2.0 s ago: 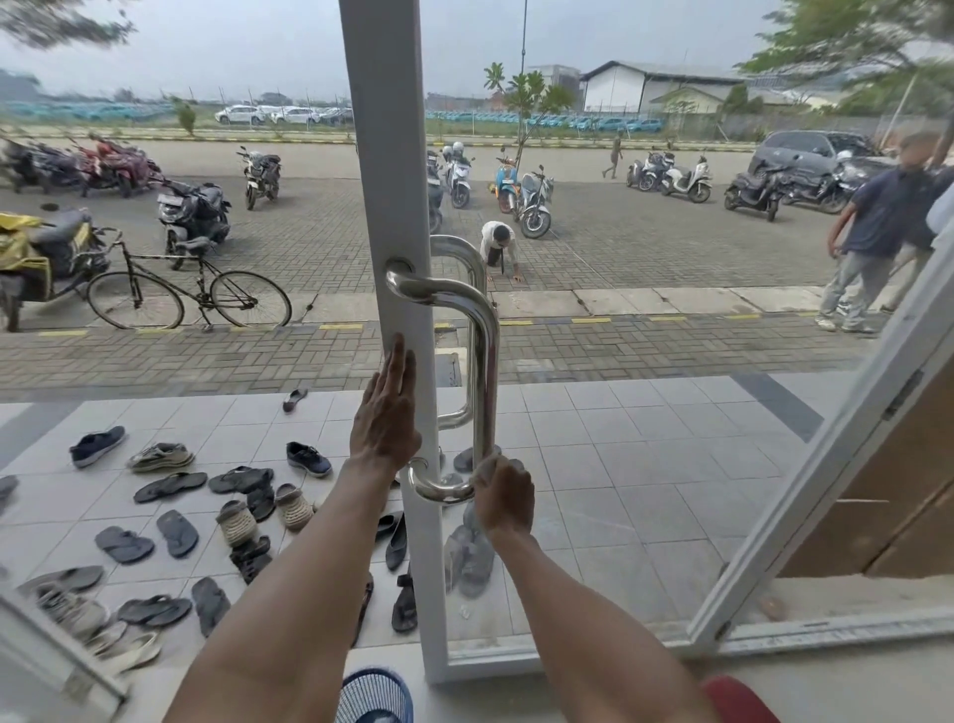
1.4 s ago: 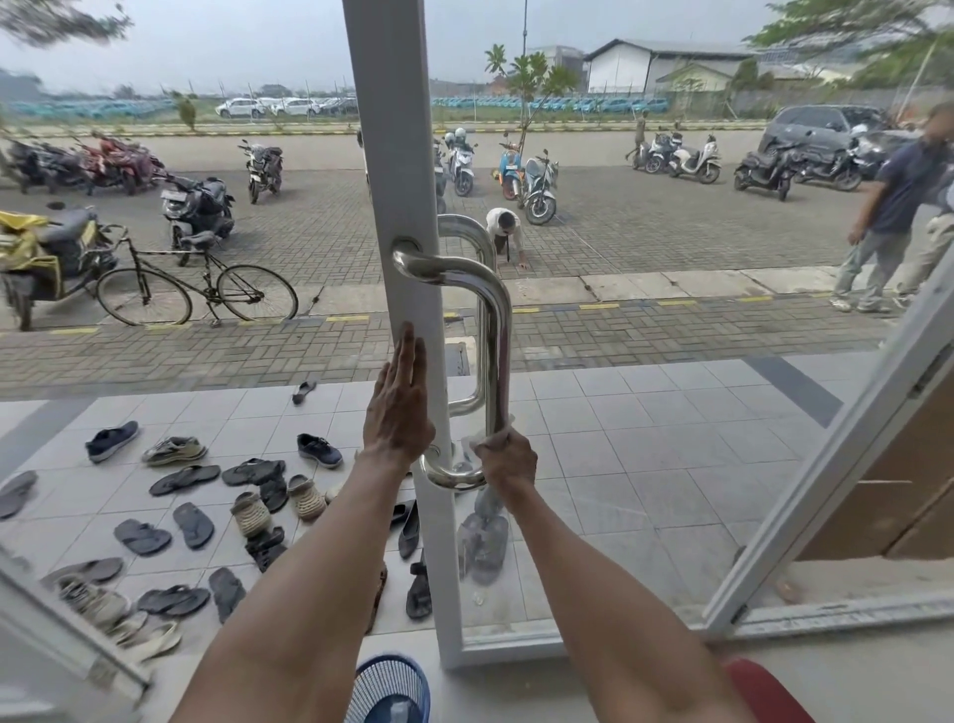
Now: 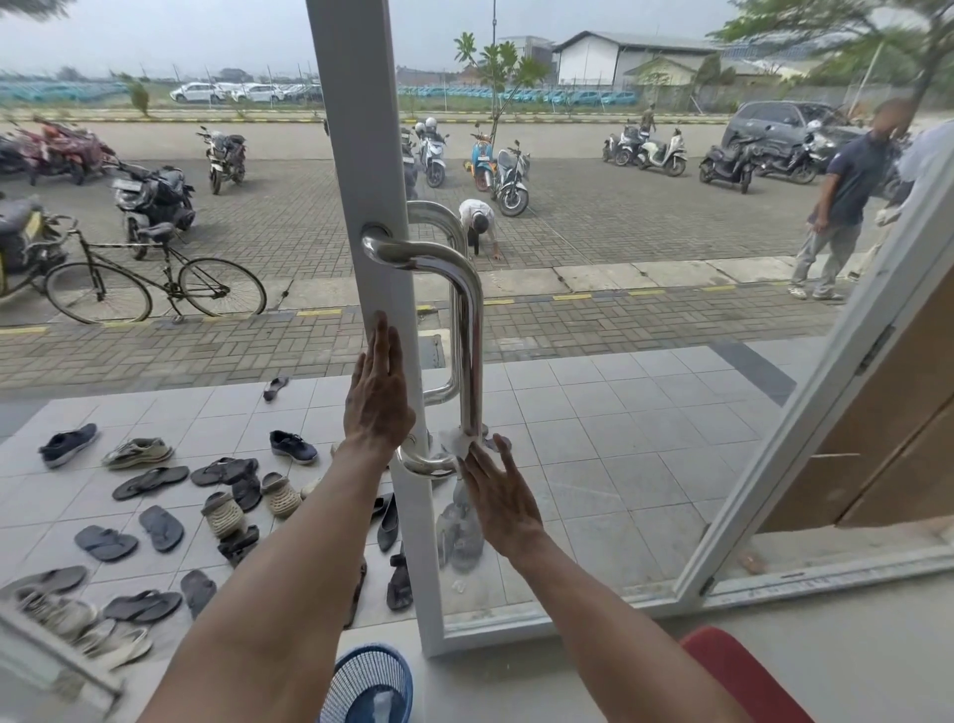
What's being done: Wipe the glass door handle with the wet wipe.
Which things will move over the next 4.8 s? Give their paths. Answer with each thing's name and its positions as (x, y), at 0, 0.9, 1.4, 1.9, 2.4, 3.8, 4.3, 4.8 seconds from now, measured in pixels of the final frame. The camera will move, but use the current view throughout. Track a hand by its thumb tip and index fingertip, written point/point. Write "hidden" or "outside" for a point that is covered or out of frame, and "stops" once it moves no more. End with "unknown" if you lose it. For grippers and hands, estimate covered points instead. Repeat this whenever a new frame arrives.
white wet wipe: (459, 444) (468, 456) (423, 458) (423, 468) (421, 464) hidden (405, 446) (432, 450)
left hand: (389, 411)/(388, 334) (384, 411)/(386, 333) (395, 434)/(399, 369) (397, 453)/(402, 402) (410, 536)/(431, 471) (411, 495)/(418, 435) (427, 502)/(424, 436) (445, 514)/(439, 444)
right hand: (478, 497)/(457, 448) (458, 508)/(457, 444) (435, 514)/(425, 446) (449, 496)/(437, 461) (443, 473)/(437, 465) (479, 452)/(473, 416) (475, 455)/(476, 423) (469, 461)/(472, 427)

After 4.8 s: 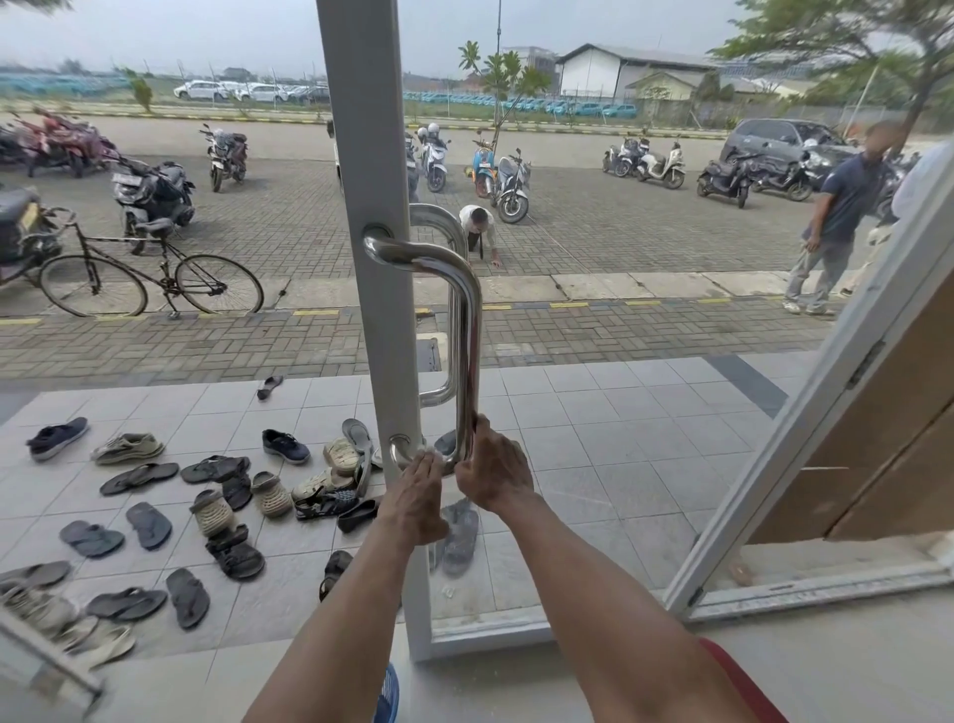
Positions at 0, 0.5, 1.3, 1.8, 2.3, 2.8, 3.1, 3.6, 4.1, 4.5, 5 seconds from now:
white wet wipe: (426, 452) (408, 449) (393, 451) (396, 451) (397, 450) (392, 441) (398, 451) (400, 451) (450, 446) stops
left hand: (438, 516)/(433, 446) (427, 510)/(419, 445) (378, 442)/(415, 454) (389, 460)/(421, 456) (414, 451)/(421, 455) (399, 428)/(409, 446) (415, 446)/(387, 467) (415, 455)/(415, 462) (454, 441)/(464, 470) (451, 432)/(462, 455) (445, 440)/(447, 453)
right hand: (463, 463)/(467, 430) (465, 466)/(466, 430) (471, 463)/(465, 427) (476, 460)/(472, 421) (473, 459)/(470, 421) (469, 460)/(466, 425) (470, 459)/(469, 421) (464, 460)/(462, 426) (461, 459)/(469, 430) (458, 454)/(478, 427) (456, 458)/(433, 427)

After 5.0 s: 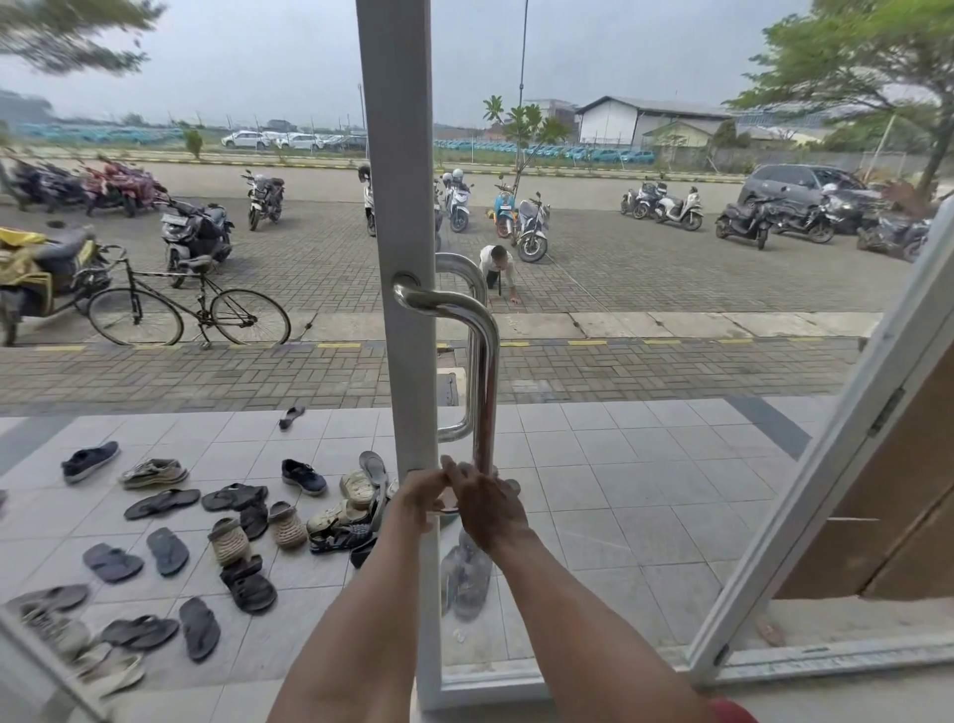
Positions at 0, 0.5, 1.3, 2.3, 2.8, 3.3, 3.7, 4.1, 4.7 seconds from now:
white wet wipe: (463, 477) (459, 477) (467, 423) hidden hidden hidden (469, 434) (470, 435) (495, 322)
left hand: (461, 475)/(463, 488) (423, 529)/(433, 477) (408, 480)/(419, 411) (406, 432)/(410, 366) (402, 430)/(406, 363) (409, 420)/(404, 359) (393, 431)/(403, 362) (404, 435)/(406, 363) (406, 430)/(403, 360)
right hand: (472, 493)/(450, 462) (484, 536)/(466, 493) (477, 492)/(478, 433) (505, 402)/(483, 428) (506, 357)/(481, 367) (429, 410)/(497, 369) (459, 506)/(474, 437) (469, 497)/(473, 439) (440, 407)/(499, 342)

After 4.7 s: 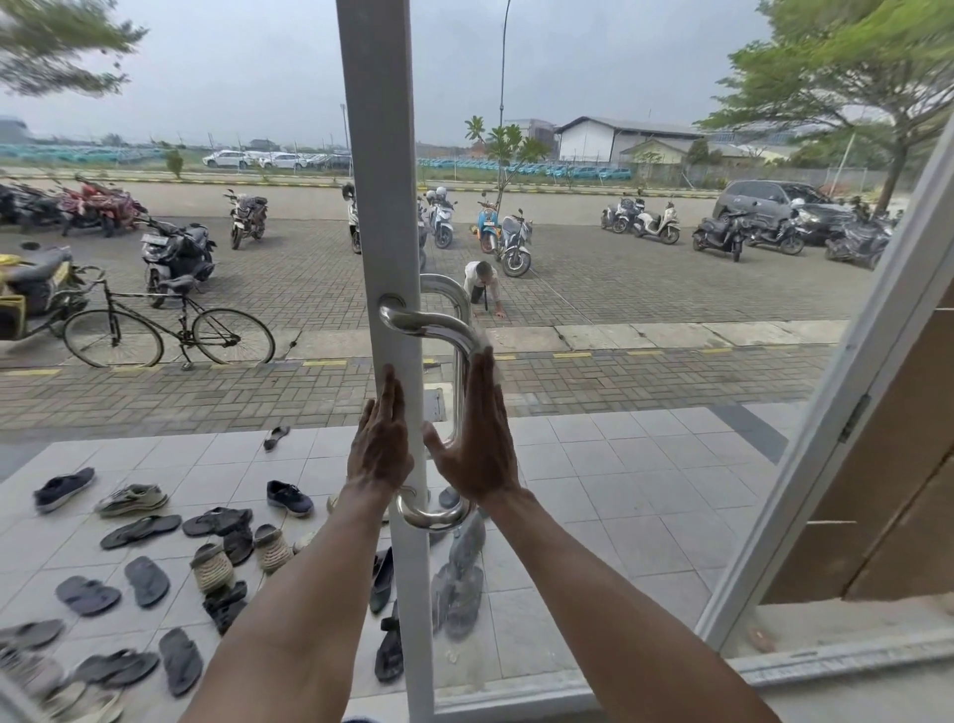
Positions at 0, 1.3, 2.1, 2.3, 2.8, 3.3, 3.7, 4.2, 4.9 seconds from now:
white wet wipe: (479, 341) hidden (382, 306) (390, 320) (466, 349) (460, 360) (452, 476) (465, 396) (430, 458)
right hand: (427, 426)/(483, 361) (359, 327)/(379, 328) (408, 370)/(411, 357) (433, 369)/(426, 359) (446, 429)/(463, 370) (465, 411)/(464, 369) (468, 528)/(473, 503) (445, 471)/(462, 405) (452, 470)/(455, 498)

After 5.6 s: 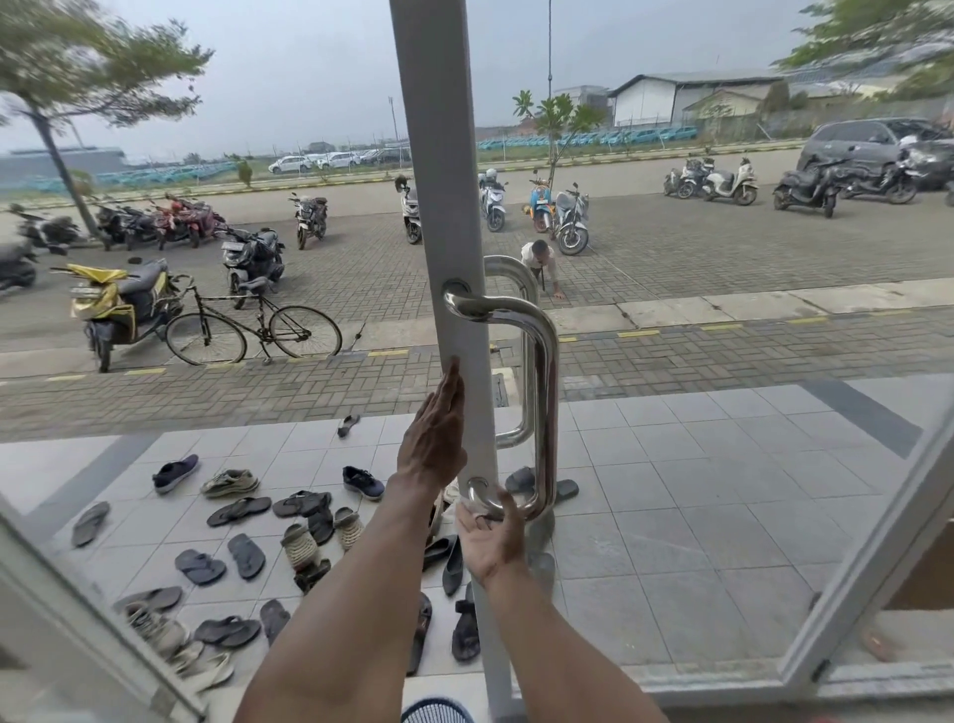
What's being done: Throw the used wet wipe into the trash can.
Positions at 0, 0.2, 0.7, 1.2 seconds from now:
white wet wipe: (471, 510) (439, 498) (393, 635) outside
left hand: (441, 444)/(456, 369) (406, 460)/(435, 398) (371, 639)/(368, 629) outside
right hand: (478, 489)/(473, 493) (436, 500)/(432, 493) (392, 647)/(388, 652) outside

